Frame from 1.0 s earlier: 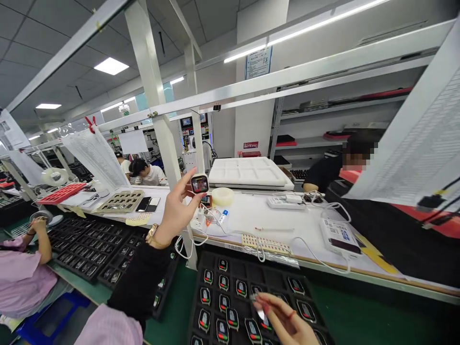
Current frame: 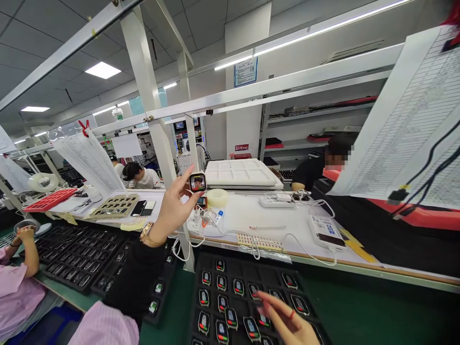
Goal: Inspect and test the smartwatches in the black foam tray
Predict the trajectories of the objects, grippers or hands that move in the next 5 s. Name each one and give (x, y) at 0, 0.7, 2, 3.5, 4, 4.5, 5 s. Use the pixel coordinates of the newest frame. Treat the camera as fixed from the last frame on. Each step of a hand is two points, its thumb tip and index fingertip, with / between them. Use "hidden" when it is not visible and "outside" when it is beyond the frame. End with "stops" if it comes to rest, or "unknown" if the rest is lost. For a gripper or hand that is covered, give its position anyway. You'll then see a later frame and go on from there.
square smartwatch: (198, 182) (223, 188) (224, 205) (229, 245) (229, 245) (227, 247) (227, 253)
left hand: (203, 192)/(193, 164) (229, 201)/(224, 169) (231, 216)/(223, 185) (241, 258)/(229, 224) (240, 258)/(229, 225) (238, 258)/(227, 226) (236, 264)/(226, 232)

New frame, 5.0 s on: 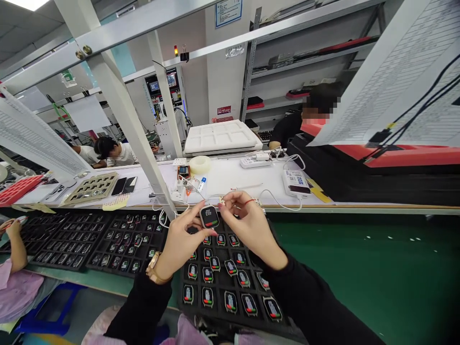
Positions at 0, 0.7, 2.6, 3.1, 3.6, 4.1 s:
square smartwatch: (209, 218) (220, 265) (261, 265) stops
left hand: (216, 230)/(205, 201) (225, 269)/(222, 244) (183, 314)/(179, 309) (143, 300)/(146, 294) (118, 283)/(117, 283) (119, 282)/(117, 285)
right hand: (218, 206)/(220, 202) (229, 250)/(220, 245) unknown

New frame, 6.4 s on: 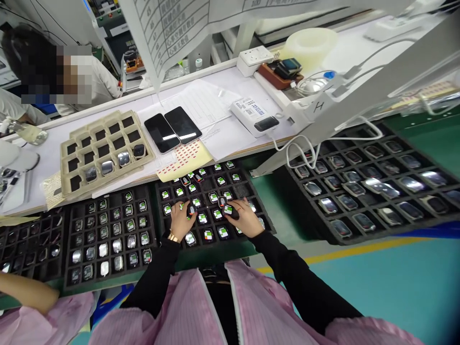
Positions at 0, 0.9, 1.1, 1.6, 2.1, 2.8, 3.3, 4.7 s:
green-display smartwatch: (191, 210) (173, 221) (173, 222) (171, 224) (172, 222) (171, 223) hidden hidden
green-display smartwatch: (213, 197) (223, 201) (222, 201) (221, 200) (226, 196) hidden hidden hidden
square smartwatch: (185, 180) (185, 180) (185, 180) (185, 180) (185, 180) (185, 180) (184, 183) (185, 190)
left hand: (194, 213)/(189, 202) (177, 223)/(172, 214) (175, 226)/(171, 216) (176, 229)/(170, 218) (170, 224)/(165, 217) (167, 224)/(165, 217) (184, 197)/(184, 186) (188, 194)/(184, 186)
right hand: (227, 213)/(225, 204) (229, 209)/(226, 194) (219, 205)/(223, 193) (227, 200)/(233, 191) (224, 198)/(227, 190) (203, 190)/(203, 175) (198, 184)/(198, 172) (200, 184)/(203, 176)

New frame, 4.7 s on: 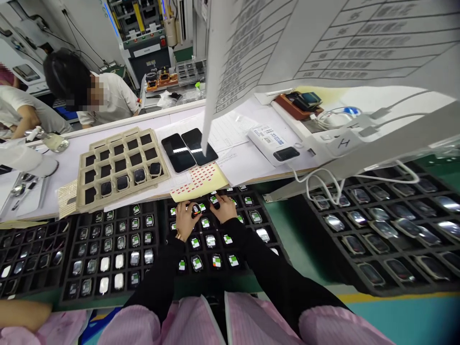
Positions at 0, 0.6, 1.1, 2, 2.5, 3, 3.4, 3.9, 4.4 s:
square smartwatch: (196, 209) (201, 224) (204, 236) (239, 240) (174, 203) hidden hidden hidden hidden
left hand: (200, 214)/(196, 204) (204, 227)/(199, 216) (208, 243)/(204, 229) (237, 248)/(238, 230) (178, 206)/(175, 200) (177, 197)/(169, 192) (129, 285)/(119, 285) (131, 303)/(130, 303) (130, 298)/(129, 301)
right hand: (212, 204)/(215, 195) (225, 212)/(223, 204) (208, 224)/(203, 230) (245, 247)/(230, 236) (252, 258)/(240, 239) (257, 269)/(249, 254) (178, 272)/(174, 261) (167, 218)/(166, 205) (148, 240)/(151, 236)

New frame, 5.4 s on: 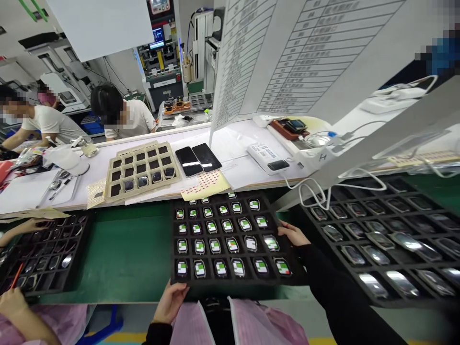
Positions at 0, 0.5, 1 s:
black foam tray of green-display watches: (230, 240) (222, 241) (193, 244)
left hand: (182, 286)/(178, 278) (170, 270)/(169, 268) unknown

